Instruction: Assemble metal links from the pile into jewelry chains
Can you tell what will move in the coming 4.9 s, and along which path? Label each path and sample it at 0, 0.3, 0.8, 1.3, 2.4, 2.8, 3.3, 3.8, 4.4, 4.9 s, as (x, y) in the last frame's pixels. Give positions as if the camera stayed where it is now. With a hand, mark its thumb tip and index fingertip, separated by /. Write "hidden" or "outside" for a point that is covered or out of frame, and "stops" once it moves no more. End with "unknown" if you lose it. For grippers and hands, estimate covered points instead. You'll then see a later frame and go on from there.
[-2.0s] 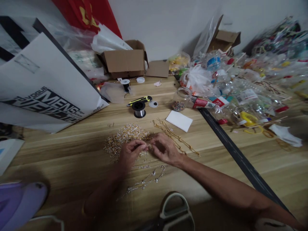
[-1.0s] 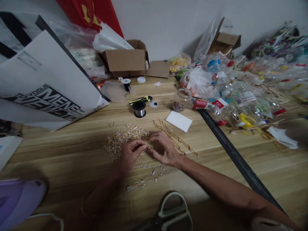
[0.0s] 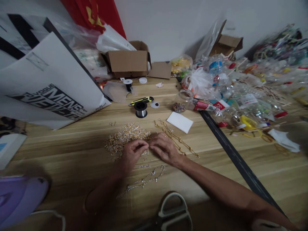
left hand: (148, 146)/(148, 148) (148, 146)/(147, 147) (148, 146)/(147, 147) (146, 147)/(147, 148) (143, 154)/(141, 159) (143, 154)/(141, 160) (148, 147)/(147, 147) stops
right hand: (151, 147)/(150, 148) (152, 147)/(150, 147) (153, 145)/(151, 147) (155, 141)/(154, 144) (155, 140)/(155, 143) (155, 141)/(155, 143) (156, 142)/(155, 144) (155, 147)/(153, 147) stops

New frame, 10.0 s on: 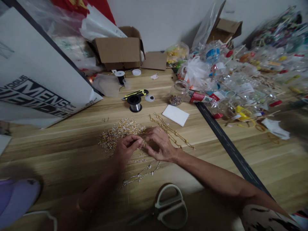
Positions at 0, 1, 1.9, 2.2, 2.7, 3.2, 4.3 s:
left hand: (144, 141)/(142, 143) (143, 142)/(143, 143) (143, 142)/(142, 143) (143, 142)/(143, 143) (141, 146)/(142, 148) (143, 149)/(141, 152) (139, 146)/(138, 150)
right hand: (146, 147)/(146, 142) (146, 143)/(144, 143) (146, 143)/(144, 141) (146, 143)/(144, 142) (150, 138)/(148, 139) stops

